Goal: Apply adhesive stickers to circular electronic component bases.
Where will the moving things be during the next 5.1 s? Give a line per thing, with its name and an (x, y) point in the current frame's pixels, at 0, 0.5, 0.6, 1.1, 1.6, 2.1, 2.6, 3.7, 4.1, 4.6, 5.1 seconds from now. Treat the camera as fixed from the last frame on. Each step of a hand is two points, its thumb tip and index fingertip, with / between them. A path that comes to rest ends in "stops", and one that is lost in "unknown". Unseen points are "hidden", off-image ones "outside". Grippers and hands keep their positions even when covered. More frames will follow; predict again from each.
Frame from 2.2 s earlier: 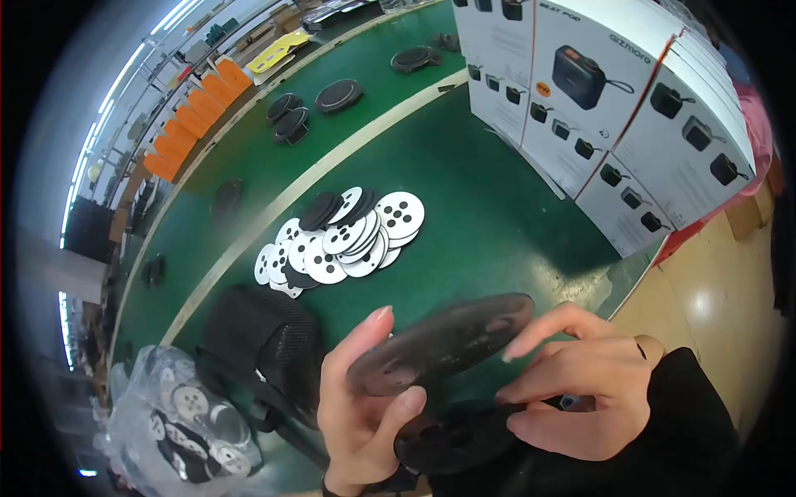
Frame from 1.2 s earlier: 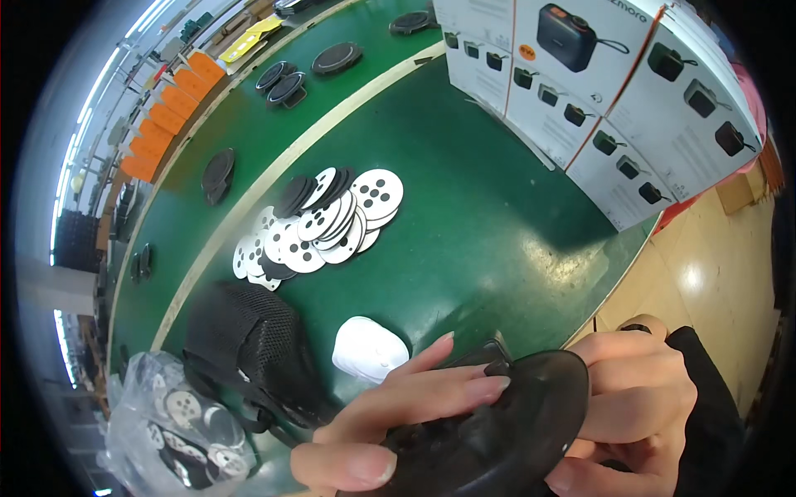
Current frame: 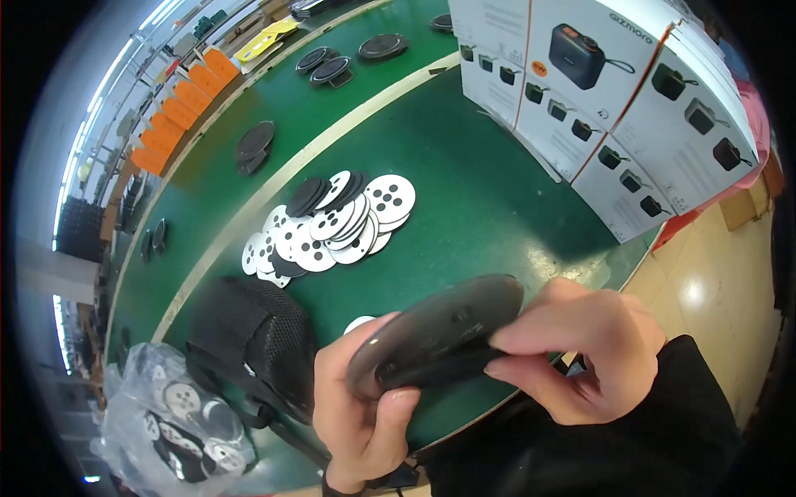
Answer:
smoky round plastic base: (433, 333) (427, 336) (431, 349) (483, 423) (458, 383) (436, 343) (414, 338) (422, 340) (435, 342) (399, 343) (364, 343)
black round adhesive pad: (442, 367) (406, 386) (396, 404) (397, 395) (397, 384) (397, 373) (398, 369) (416, 365) (439, 359) (402, 356) (365, 352)
left hand: (418, 393)/(366, 317) (420, 401)/(353, 315) (429, 406)/(361, 328) (384, 459)/(400, 421) (413, 428)/(475, 358) (416, 401)/(360, 339) (413, 394)/(363, 336) (409, 400)/(358, 341) (395, 400)/(336, 343) (376, 361)/(344, 332) (336, 321)/(267, 272)
right hand: (502, 348)/(506, 331) (505, 356)/(506, 343) (516, 380)/(517, 378) (570, 429)/(574, 445) (521, 453)/(527, 478) (507, 381)/(514, 392) (493, 370)/(522, 379) (478, 381)/(513, 387) (459, 364)/(467, 359) (479, 333)/(459, 288) (332, 307)/(381, 319)

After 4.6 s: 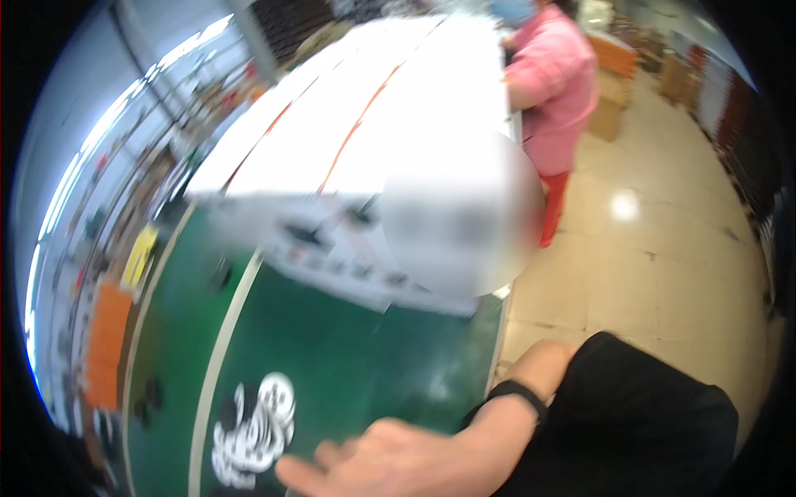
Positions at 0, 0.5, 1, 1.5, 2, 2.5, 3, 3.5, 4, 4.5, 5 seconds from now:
smoky round plastic base: outside outside outside (252, 467) (142, 348) stops
black round adhesive pad: outside outside outside (249, 464) (141, 346) stops
smoky round plastic base: (221, 271) (221, 271) (221, 271) (221, 271) (221, 271) (235, 234) (250, 200) (237, 220) (209, 247) (312, 327) (312, 332)
left hand: outside outside/(229, 490) outside/(232, 489) outside/(237, 485) (325, 489)/(274, 461) (348, 496)/(324, 468) outside/(335, 479) (363, 493)/(342, 468) (384, 495)/(366, 475) outside/(297, 484) (351, 477)/(319, 454)
right hand: (350, 492)/(320, 473) outside/(308, 493) outside (259, 407)/(287, 429) (230, 329)/(235, 329) (242, 220)/(247, 197) (258, 195)/(261, 193) (244, 230)/(238, 213) (204, 226)/(202, 230) (330, 296)/(306, 307) (306, 391)/(288, 368)

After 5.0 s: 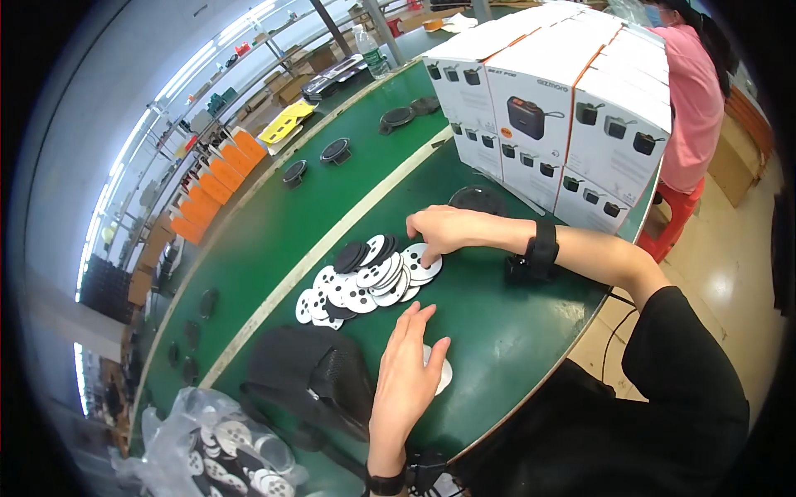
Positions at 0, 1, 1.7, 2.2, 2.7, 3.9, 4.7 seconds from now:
black round adhesive pad: hidden (310, 360) (333, 324) (335, 313) hidden (319, 302) (538, 247)
white sticker backing paper: hidden (308, 362) (349, 285) (342, 270) hidden (384, 288) (416, 341)
left hand: (450, 340)/(432, 308) (259, 370)/(260, 324) (341, 396)/(279, 300) (358, 398)/(291, 283) (463, 279)/(416, 200) (276, 314)/(294, 315) (529, 275)/(530, 278)
right hand: (432, 264)/(423, 239) (342, 366)/(360, 343) (350, 372)/(367, 362) (354, 376)/(373, 364) (322, 389)/(318, 359) (439, 272)/(465, 273) (559, 296)/(561, 280)

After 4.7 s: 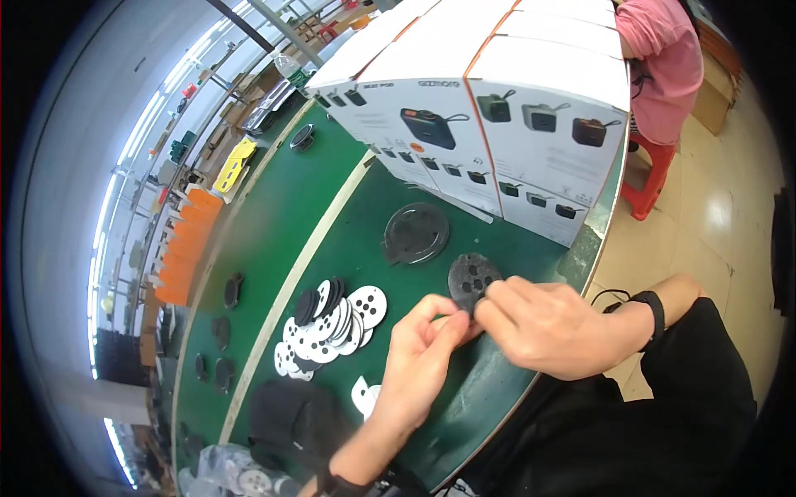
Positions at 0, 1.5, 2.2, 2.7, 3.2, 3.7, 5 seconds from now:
smoky round plastic base: (417, 234) (423, 430) (435, 465) (447, 467) (396, 445) (371, 431) (372, 427)
black round adhesive pad: (474, 281) (408, 455) hidden hidden hidden (364, 448) (377, 432)
left hand: (467, 317)/(470, 317) (392, 437)/(329, 409) (384, 485)/(387, 460) (385, 486)/(388, 470) (376, 471)/(372, 443) (372, 465)/(357, 440) (351, 472)/(327, 454)
right hand: (509, 329)/(505, 317) (484, 431)/(486, 433) (456, 454)/(463, 446) (467, 461)/(448, 456) (438, 459)/(445, 454) (431, 444)/(446, 432) (399, 431)/(423, 420)

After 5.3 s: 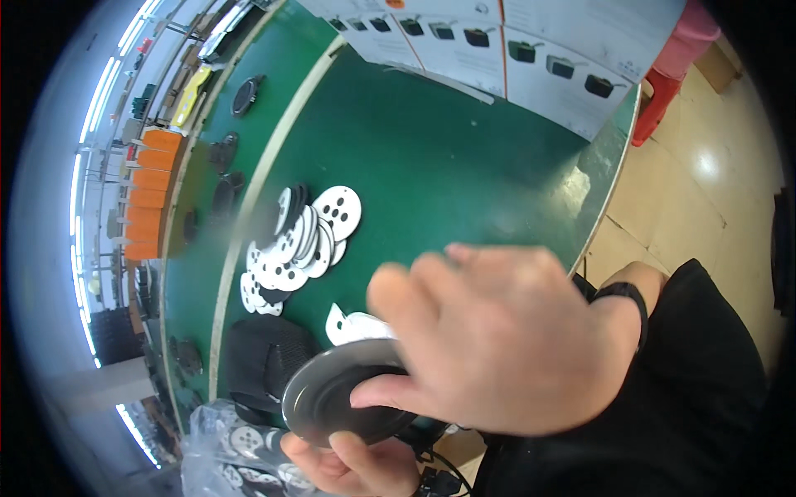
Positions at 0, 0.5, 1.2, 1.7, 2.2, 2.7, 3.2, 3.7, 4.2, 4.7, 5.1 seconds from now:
smoky round plastic base: (348, 391) (309, 209) (280, 55) (280, 55) (280, 55) (280, 55) (280, 55) (280, 55) hidden hidden hidden
black round adhesive pad: (354, 400) (309, 205) (280, 53) (280, 53) (280, 53) (280, 53) (280, 53) (280, 53) hidden hidden hidden
smoky round plastic base: (224, 152) (224, 152) (224, 152) (234, 130) (263, 103) (260, 93) (263, 81) (266, 116) (341, 151) stops
left hand: (337, 434)/(315, 413) (365, 365)/(310, 322) (397, 392)/(391, 366) (398, 400)/(385, 380) (384, 364)/(385, 346) (380, 361)/(384, 339) (379, 382)/(388, 360) (381, 364)/(392, 345) (402, 382)/(415, 357) (272, 474)/(256, 428) (229, 400)/(220, 364)
right hand: (392, 367)/(429, 316) (315, 173)/(348, 180) (261, 139)/(259, 117) (263, 128)/(265, 102) (292, 86)/(294, 82) (292, 83)/(290, 72) (299, 80)/(295, 76) (284, 86)/(289, 88) (274, 222)/(281, 190) (293, 250)/(259, 232) (302, 243)/(258, 236)

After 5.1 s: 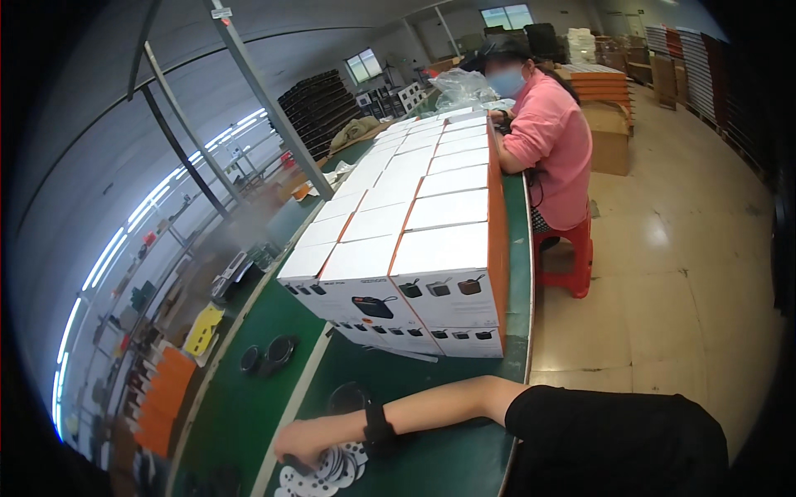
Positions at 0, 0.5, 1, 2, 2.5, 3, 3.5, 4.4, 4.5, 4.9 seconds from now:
black round adhesive pad: hidden hidden outside outside outside outside outside outside outside (485, 438)
left hand: outside outside outside outside (369, 460)/(338, 404) (346, 425)/(337, 404) outside outside outside/(370, 495) (356, 415)/(344, 396)
right hand: (323, 465)/(286, 459) outside outside/(284, 494) outside outside outside outside (385, 472)/(377, 467) (418, 469)/(407, 468) (497, 412)/(496, 412)

